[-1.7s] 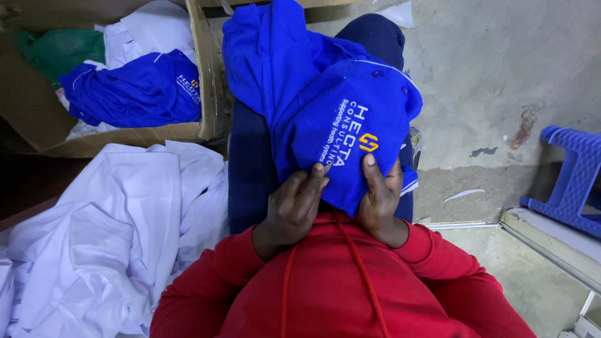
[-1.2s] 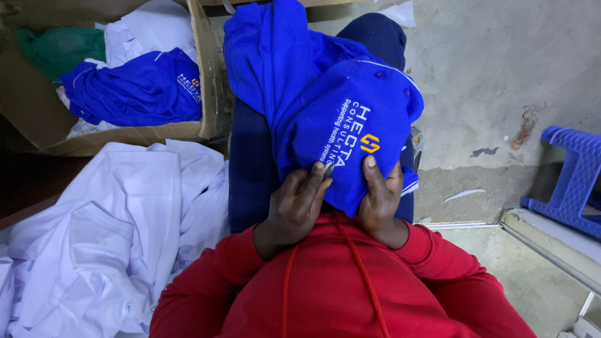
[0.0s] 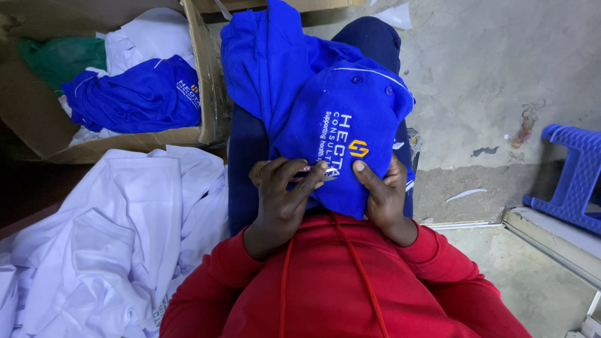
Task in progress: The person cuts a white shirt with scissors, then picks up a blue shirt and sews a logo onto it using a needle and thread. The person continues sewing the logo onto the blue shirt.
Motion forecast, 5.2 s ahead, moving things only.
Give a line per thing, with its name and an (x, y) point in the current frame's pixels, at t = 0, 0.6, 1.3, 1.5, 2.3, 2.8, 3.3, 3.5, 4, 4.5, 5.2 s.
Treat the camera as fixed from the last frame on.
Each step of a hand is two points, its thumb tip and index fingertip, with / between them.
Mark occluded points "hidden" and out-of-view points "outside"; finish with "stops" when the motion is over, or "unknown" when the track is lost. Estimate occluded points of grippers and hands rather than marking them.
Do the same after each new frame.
blue polo shirt with logo: (317, 109) (315, 110) (315, 111) (316, 110) (314, 108) (313, 109) (313, 107) (313, 108) (312, 109) (311, 111) (308, 92)
small metal thread snips: (323, 177) (325, 179) (320, 174) (314, 173) (329, 176) (335, 173) (334, 169) (336, 166) (331, 166) (326, 171) hidden
left hand: (316, 185)/(325, 171) (324, 187)/(328, 176) (320, 180)/(323, 170) (319, 180)/(321, 167) (331, 188)/(326, 167) (339, 188)/(332, 166) (338, 186)/(331, 166) (336, 184)/(335, 169) (333, 177)/(329, 164) (327, 185)/(323, 168) (283, 149)/(298, 161)
right hand: (360, 166)/(363, 160) (356, 165)/(359, 158) (351, 169)/(354, 162) (353, 169)/(355, 160) (345, 170)/(355, 157) (341, 171)/(356, 161) (338, 173)/(348, 161) (335, 171)/(347, 158) (332, 172)/(344, 161) (332, 177)/(343, 165) (358, 120)/(340, 114)

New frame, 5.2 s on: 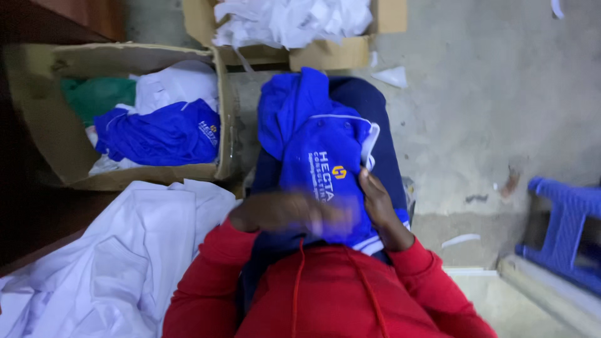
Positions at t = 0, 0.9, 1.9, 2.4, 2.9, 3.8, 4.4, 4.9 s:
blue polo shirt with logo: (319, 150) (299, 136) hidden hidden hidden hidden hidden hidden
blue polo shirt with logo: (160, 134) (148, 139) (320, 166) (311, 167) (303, 165) (313, 164) stops
small metal thread snips: hidden hidden hidden (332, 229) (329, 229) (325, 212) (318, 217) (311, 220)
left hand: (301, 202)/(313, 212) (163, 133)/(167, 127) (308, 227)/(304, 190) (343, 228)/(344, 214) (343, 229)/(344, 213) (338, 216)/(319, 214) (298, 194)/(288, 214) (315, 236)/(308, 198)
right hand: (362, 176)/(346, 169) (337, 136)/(346, 118) (370, 209)/(366, 191) (349, 234)/(348, 204) (339, 233)/(339, 218) (364, 210)/(369, 185) (365, 214)/(373, 186) (365, 211)/(369, 190)

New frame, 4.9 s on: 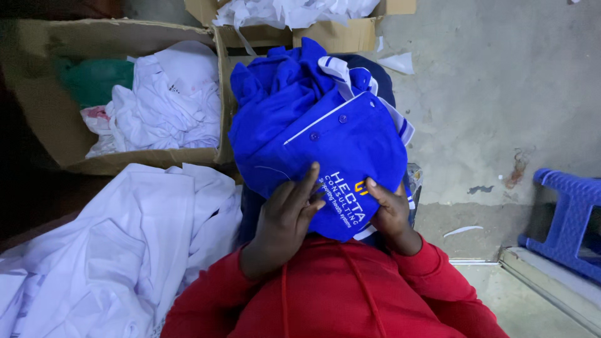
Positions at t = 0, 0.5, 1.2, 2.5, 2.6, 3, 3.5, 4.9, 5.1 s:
small metal thread snips: (316, 192) (326, 198) (329, 197) (331, 197) (328, 194) (329, 190) (331, 195) (335, 205) (335, 202)
left hand: (319, 209)/(313, 168) (327, 211)/(326, 188) (330, 210)/(333, 186) (331, 209)/(336, 187) (329, 205)/(337, 186) (327, 204)/(333, 184) (331, 211)/(335, 187) (334, 220)/(338, 193) (333, 220)/(337, 193)

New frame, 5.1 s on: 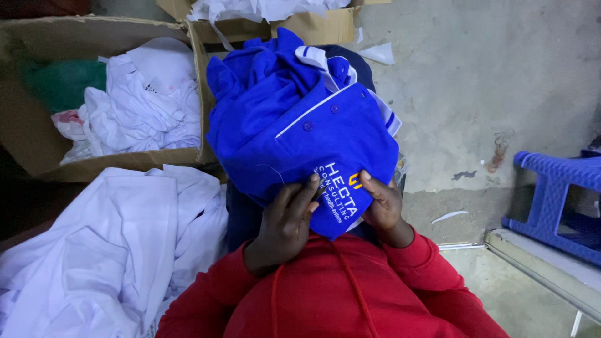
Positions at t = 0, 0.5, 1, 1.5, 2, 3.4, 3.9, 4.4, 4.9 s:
left hand: (316, 211)/(319, 183) (317, 205)/(324, 186) (315, 204)/(321, 184) (322, 208)/(326, 184) (321, 209)/(324, 184) (321, 208)/(325, 180) (316, 202)/(326, 182) (317, 198)/(324, 178) (338, 283)/(356, 277)
right hand: (363, 182)/(363, 162) (367, 181)/(366, 164) (363, 185)/(363, 165) (366, 184)/(367, 160) (364, 186)/(368, 160) (360, 185)/(364, 158) (363, 185)/(368, 163) (363, 184)/(367, 162) (363, 160)/(352, 152)

